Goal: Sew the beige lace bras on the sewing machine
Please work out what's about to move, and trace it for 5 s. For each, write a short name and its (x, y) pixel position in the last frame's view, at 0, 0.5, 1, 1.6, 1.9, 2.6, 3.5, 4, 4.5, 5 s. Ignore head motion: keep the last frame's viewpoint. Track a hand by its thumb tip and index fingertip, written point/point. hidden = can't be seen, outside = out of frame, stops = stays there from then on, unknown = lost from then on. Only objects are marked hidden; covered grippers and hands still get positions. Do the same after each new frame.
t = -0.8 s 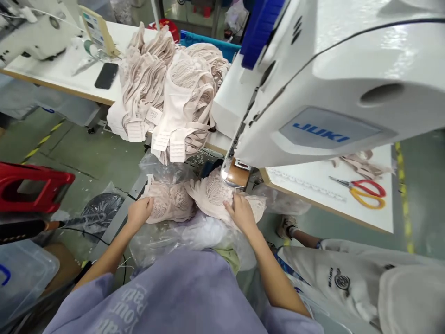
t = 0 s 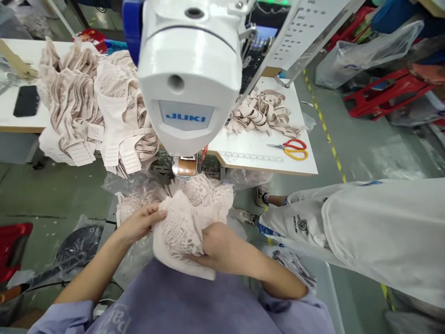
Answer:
beige lace bra: (182, 232) (199, 216) (196, 198) (190, 194) (191, 191) (195, 189) (192, 191) (194, 191) (191, 188) (203, 185)
left hand: (168, 212)/(171, 220) (203, 205)/(189, 215) (176, 163)/(172, 169) (171, 160)/(169, 163) (169, 160)/(165, 162) (225, 257)/(240, 219) (169, 158)/(164, 160) (167, 157)/(158, 160) (170, 157)/(170, 156) (163, 170)/(165, 161)
right hand: (182, 258)/(193, 254) (205, 217)/(201, 190) (193, 166)/(200, 180) (201, 183)/(191, 173) (201, 206)/(194, 203) (214, 235)/(214, 240) (191, 164)/(190, 162) (195, 165)/(197, 160) (212, 177)/(206, 176) (239, 170)/(236, 169)

